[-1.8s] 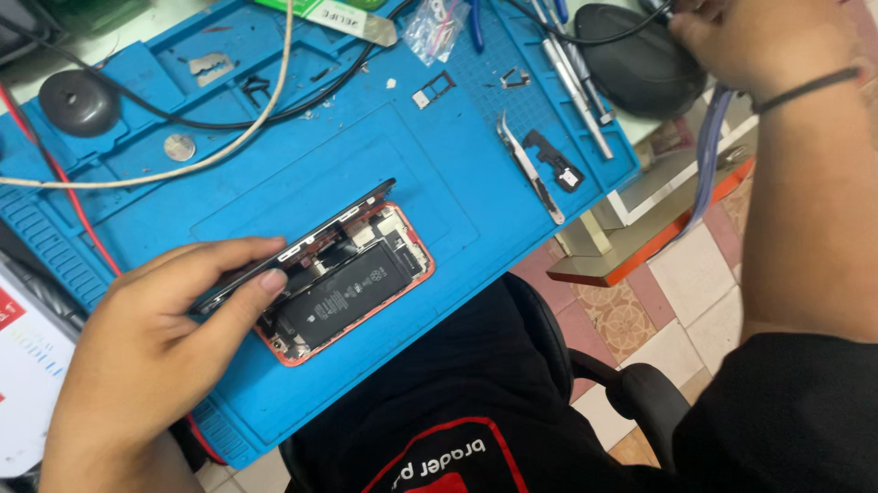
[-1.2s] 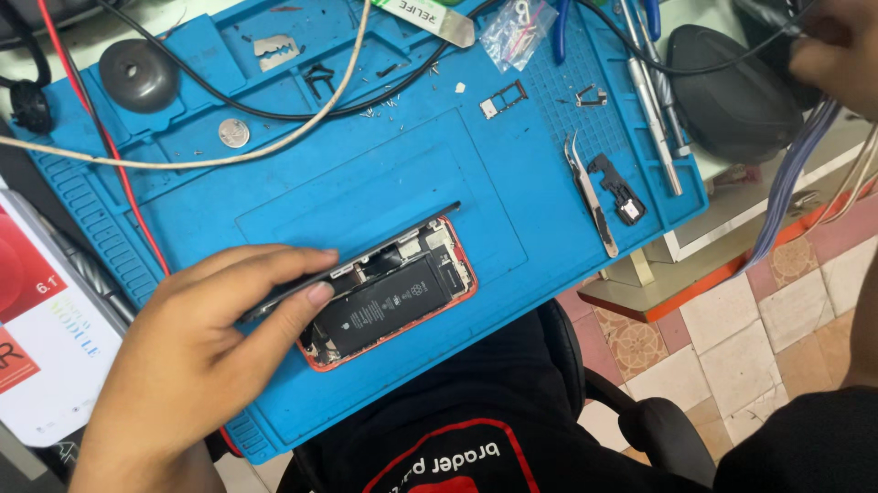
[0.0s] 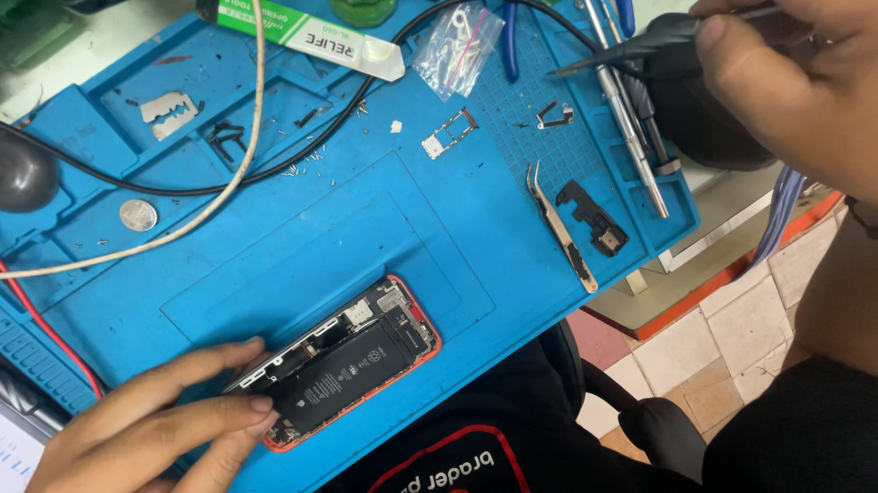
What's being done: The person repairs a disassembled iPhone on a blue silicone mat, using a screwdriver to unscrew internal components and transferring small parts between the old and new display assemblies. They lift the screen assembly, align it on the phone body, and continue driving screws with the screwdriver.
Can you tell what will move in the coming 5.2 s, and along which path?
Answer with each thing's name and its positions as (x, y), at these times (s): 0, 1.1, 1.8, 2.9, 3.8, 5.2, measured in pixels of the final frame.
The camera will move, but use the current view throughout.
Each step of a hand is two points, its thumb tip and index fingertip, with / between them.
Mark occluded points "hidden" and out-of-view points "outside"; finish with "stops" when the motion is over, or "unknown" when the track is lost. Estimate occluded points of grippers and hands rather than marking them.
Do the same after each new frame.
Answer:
iPhone display assembly: (309, 338) (313, 335) (294, 349) (297, 348) (304, 345) (239, 388)
gray spiral-grip precision screwdriver: (679, 44) (600, 307) (477, 324) (458, 343) (456, 346) (377, 356)
left hand: (261, 419)/(255, 405) (292, 424)/(284, 390) (285, 432)/(281, 400) (293, 439)/(273, 405) (294, 436)/(276, 409) (209, 449)/(222, 413)
right hand: (714, 38)/(710, 38) (641, 307)/(646, 272) (500, 319)/(511, 299) (485, 335)/(481, 309) (482, 334)/(483, 312) (410, 348)/(375, 338)

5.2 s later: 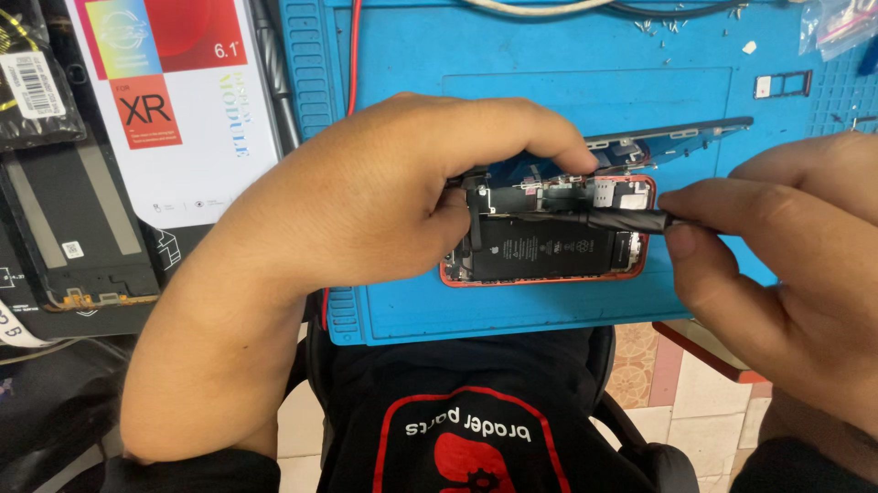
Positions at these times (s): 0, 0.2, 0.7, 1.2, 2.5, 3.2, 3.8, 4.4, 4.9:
iPhone display assembly: (610, 148) (612, 153) (607, 150) (618, 147) (590, 141) (588, 139) (583, 138) stops
gray spiral-grip precision screwdriver: (642, 220) (644, 216) (635, 195) (644, 198) (600, 189) (593, 191) (606, 319) (548, 310) (582, 309)
left hand: (476, 207)/(587, 161) (462, 199)/(580, 160) (466, 198)/(581, 124) (478, 184)/(569, 111) (480, 170)/(541, 91) (472, 171)/(533, 95) (468, 161)/(525, 97) (457, 157)/(513, 102) (453, 160)/(513, 99)
right hand: (683, 229)/(675, 197) (687, 228)/(683, 199) (681, 201)/(676, 170) (692, 206)/(689, 172) (645, 197)/(639, 168) (645, 204)/(634, 167) (648, 294)/(584, 253) (579, 303)/(519, 243) (622, 298)/(575, 270)

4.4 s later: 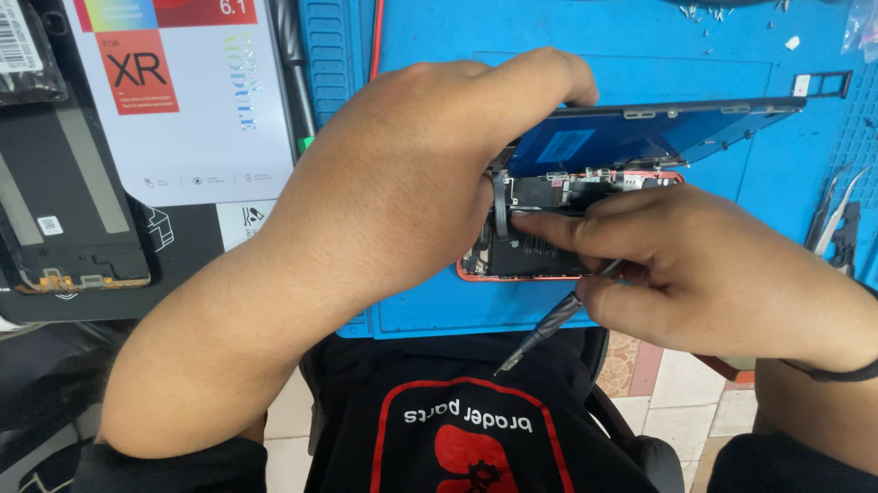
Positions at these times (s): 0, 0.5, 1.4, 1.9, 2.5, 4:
gray spiral-grip precision screwdriver: (565, 310) (602, 310) (643, 193) (630, 190) (579, 210) (578, 211)
left hand: (492, 147)/(565, 90) (487, 150)/(565, 86) (495, 147)/(563, 84) (510, 156)/(562, 88) (491, 145)/(561, 86) (516, 154)/(581, 113)
right hand: (599, 304)/(537, 239) (646, 301)/(596, 270) (706, 202)/(694, 162) (695, 192)/(685, 163) (615, 250)/(616, 190) (605, 258)/(644, 232)

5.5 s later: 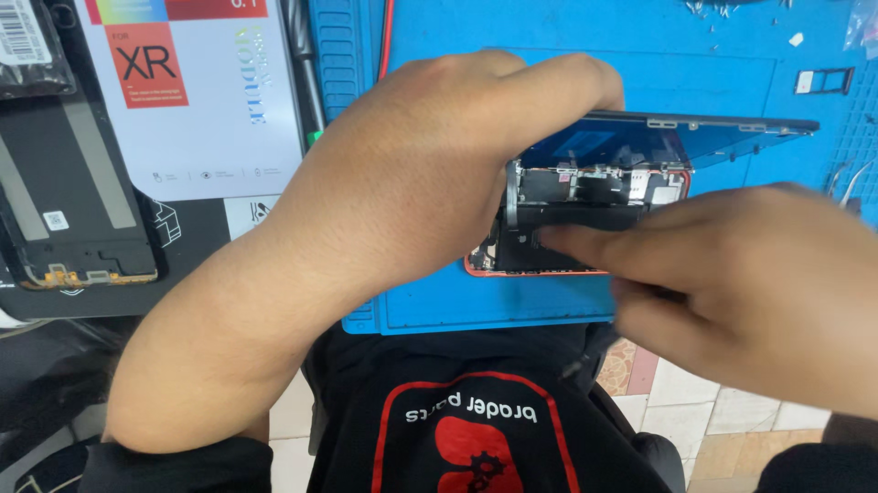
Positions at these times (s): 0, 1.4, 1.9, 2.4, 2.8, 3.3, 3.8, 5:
iPhone display assembly: (652, 141) (649, 143) (616, 144) (608, 143) (621, 144) (691, 134) (683, 137) (684, 139)
gray spiral-grip precision screwdriver: (601, 342) (677, 365) outside outside outside (755, 251) (692, 236) (693, 237)
left hand: (518, 135)/(597, 98) (497, 164)/(598, 107) (536, 212)/(564, 114) (536, 161)/(554, 120) (551, 196)/(573, 154) (611, 212)/(625, 170) (597, 227)/(606, 181) (597, 220)/(608, 188)
right hand: (612, 293)/(552, 232) (731, 387)/(694, 352) outside outside outside (800, 262)/(809, 251) (716, 244)/(737, 228) (715, 242)/(738, 227)

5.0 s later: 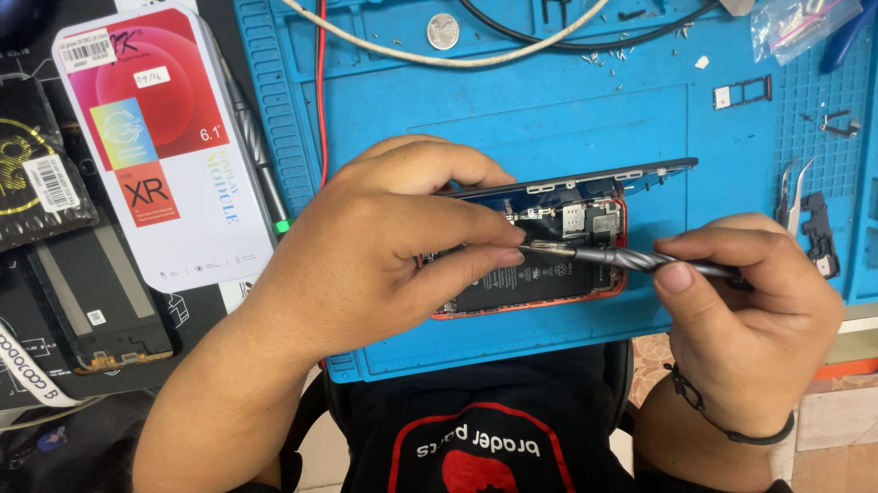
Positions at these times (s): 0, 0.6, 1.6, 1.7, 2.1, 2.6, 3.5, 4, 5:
iPhone display assembly: (569, 186) (568, 189) (567, 189) (567, 189) (567, 190) (566, 190) (552, 189) (528, 198) (513, 204)
gray spiral-grip precision screwdriver: (639, 260) (638, 262) (639, 264) (639, 264) (640, 265) (635, 266) (710, 269) (652, 271) (530, 233)
left hand: (509, 267)/(513, 238) (510, 270)/(510, 238) (509, 266)/(505, 238) (509, 267)/(505, 239) (510, 267)/(505, 241) (509, 269)/(499, 245) (471, 235)/(487, 137) (467, 217)/(478, 176) (468, 220)/(484, 183)
right hand: (660, 263)/(681, 246) (662, 266)/(678, 251) (659, 268)/(686, 253) (660, 269)/(687, 251) (658, 268)/(685, 251) (655, 267)/(675, 253) (750, 266)/(767, 245) (679, 312)/(704, 249) (559, 238)/(552, 213)

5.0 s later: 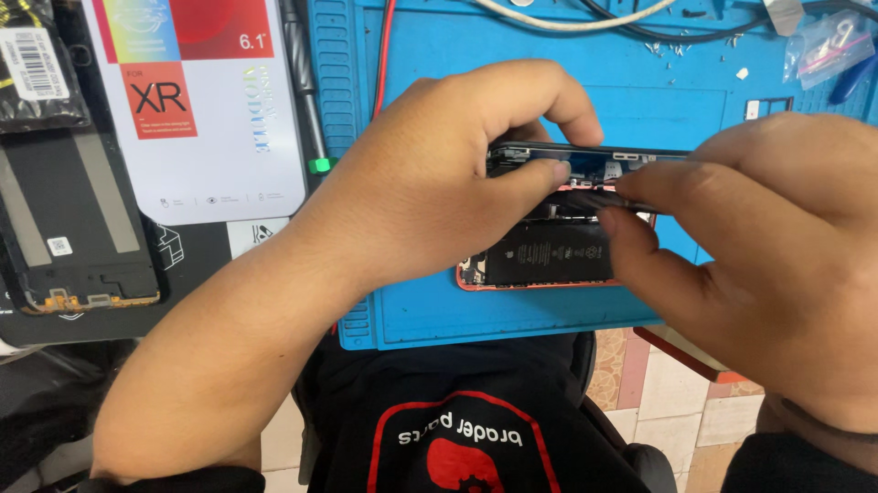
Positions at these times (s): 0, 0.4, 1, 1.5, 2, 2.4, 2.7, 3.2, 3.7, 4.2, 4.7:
iPhone display assembly: (610, 163) (615, 163) (614, 162) (617, 163) (634, 170) (636, 166) (636, 167) (635, 166) (628, 166) (614, 165) (614, 164)
gray spiral-grip precision screwdriver: (604, 200) (599, 201) (606, 195) (635, 205) (703, 216) (700, 219) (698, 218) (699, 218) (676, 221) (609, 202) (599, 199)
left hand: (556, 176)/(581, 139) (561, 177)/(585, 137) (564, 176)/(586, 143) (551, 167)/(589, 143) (575, 233)/(571, 201) (576, 230)/(576, 202) (577, 228)/(560, 211) (572, 228)/(557, 207) (544, 172)/(597, 120) (538, 172)/(581, 140) (540, 171)/(586, 141)
right hand: (629, 209)/(639, 180) (620, 213)/(633, 182) (617, 206)/(630, 178) (660, 224)/(686, 185) (744, 228)/(769, 222) (724, 215)/(751, 215) (720, 214)/(748, 214) (722, 218)/(747, 216) (698, 258)/(740, 213) (632, 211)/(646, 184) (620, 215)/(638, 180)

